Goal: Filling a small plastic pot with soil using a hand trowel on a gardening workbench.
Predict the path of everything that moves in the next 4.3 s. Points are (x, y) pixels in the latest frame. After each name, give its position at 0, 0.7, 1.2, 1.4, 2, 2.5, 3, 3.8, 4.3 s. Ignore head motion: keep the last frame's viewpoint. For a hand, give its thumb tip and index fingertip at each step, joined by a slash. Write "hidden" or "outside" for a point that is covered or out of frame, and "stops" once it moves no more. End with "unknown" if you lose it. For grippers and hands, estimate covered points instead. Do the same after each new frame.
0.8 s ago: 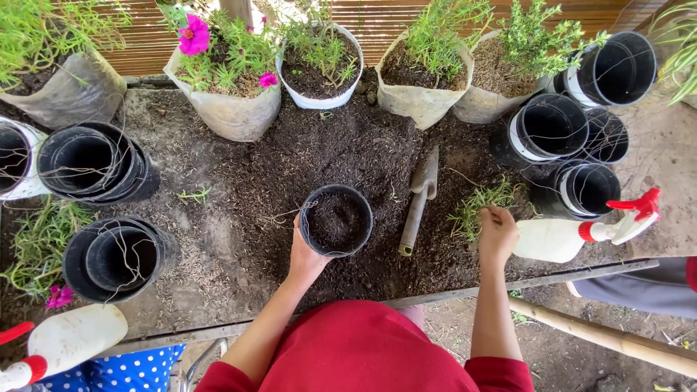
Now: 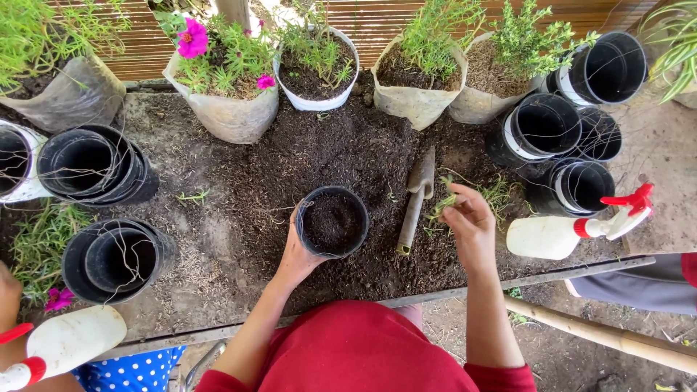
small black plastic pot with soil: (332, 222) (329, 220) (329, 220) (329, 220) (330, 224) (340, 210) stops
metal hand trowel: (417, 197) (417, 197) (417, 197) (417, 197) (417, 193) (453, 197) (423, 244) (408, 250) (407, 249)
small green plant cutting: (445, 204) (365, 258) (352, 245) (337, 229) (316, 242) (320, 197) (283, 226) (330, 211) (326, 212)
left hand: (343, 254)/(305, 202) (349, 262)/(351, 235) (345, 243)/(344, 241) (345, 240)/(342, 239) (323, 249)/(326, 252) (324, 209)/(324, 210) (295, 222)/(297, 217) (338, 214)/(334, 212) (326, 218)/(327, 214)
right hand: (447, 210)/(453, 186) (370, 267)/(369, 269) (449, 236)/(445, 232) (508, 221)/(524, 212) (404, 238)/(416, 204) (444, 229)/(466, 209) (464, 294)/(468, 283) (428, 288)/(430, 277) (422, 291)/(423, 283)

